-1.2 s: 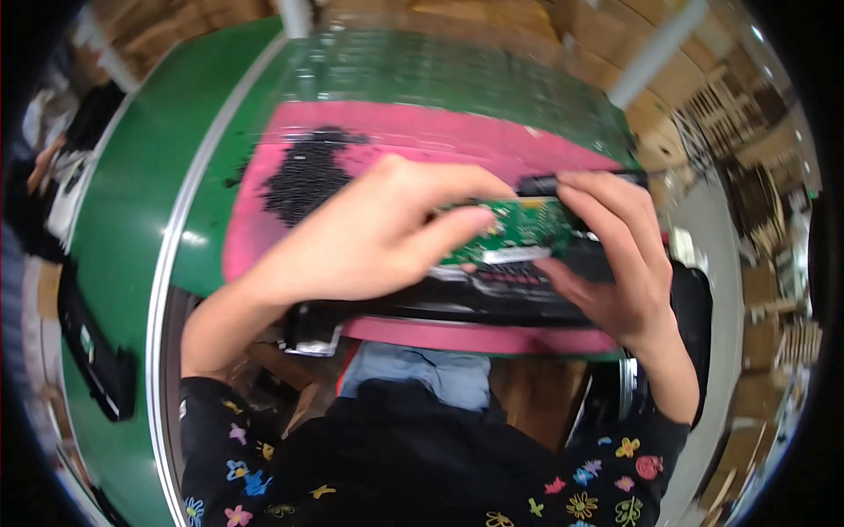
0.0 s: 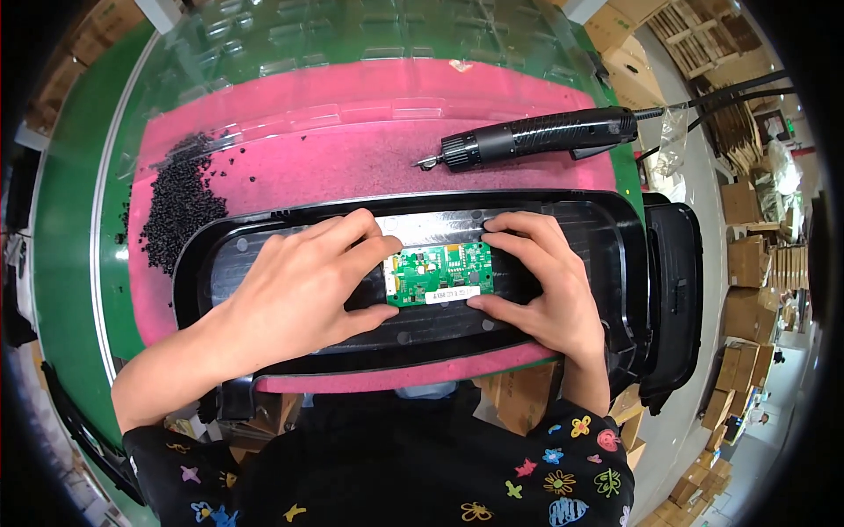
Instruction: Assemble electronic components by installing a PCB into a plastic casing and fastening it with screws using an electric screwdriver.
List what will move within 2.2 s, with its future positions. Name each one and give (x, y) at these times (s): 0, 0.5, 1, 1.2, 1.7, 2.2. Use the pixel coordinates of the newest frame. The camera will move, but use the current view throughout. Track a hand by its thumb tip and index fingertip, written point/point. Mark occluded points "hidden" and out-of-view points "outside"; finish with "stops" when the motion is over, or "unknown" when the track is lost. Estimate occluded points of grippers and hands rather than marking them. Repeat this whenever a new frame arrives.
black electric screwdriver: (534, 137) (534, 137) (534, 137) (534, 137) (485, 65) (637, 180)
left hand: (378, 309)/(393, 249) (384, 312)/(386, 226) (194, 193)/(185, 176) (200, 183)/(200, 176) (187, 175)/(186, 168) (274, 221)/(280, 199)
right hand: (485, 300)/(490, 240) (490, 298)/(509, 222) (632, 170)/(631, 127) (606, 116)/(605, 88) (478, 25)/(497, 24) unknown

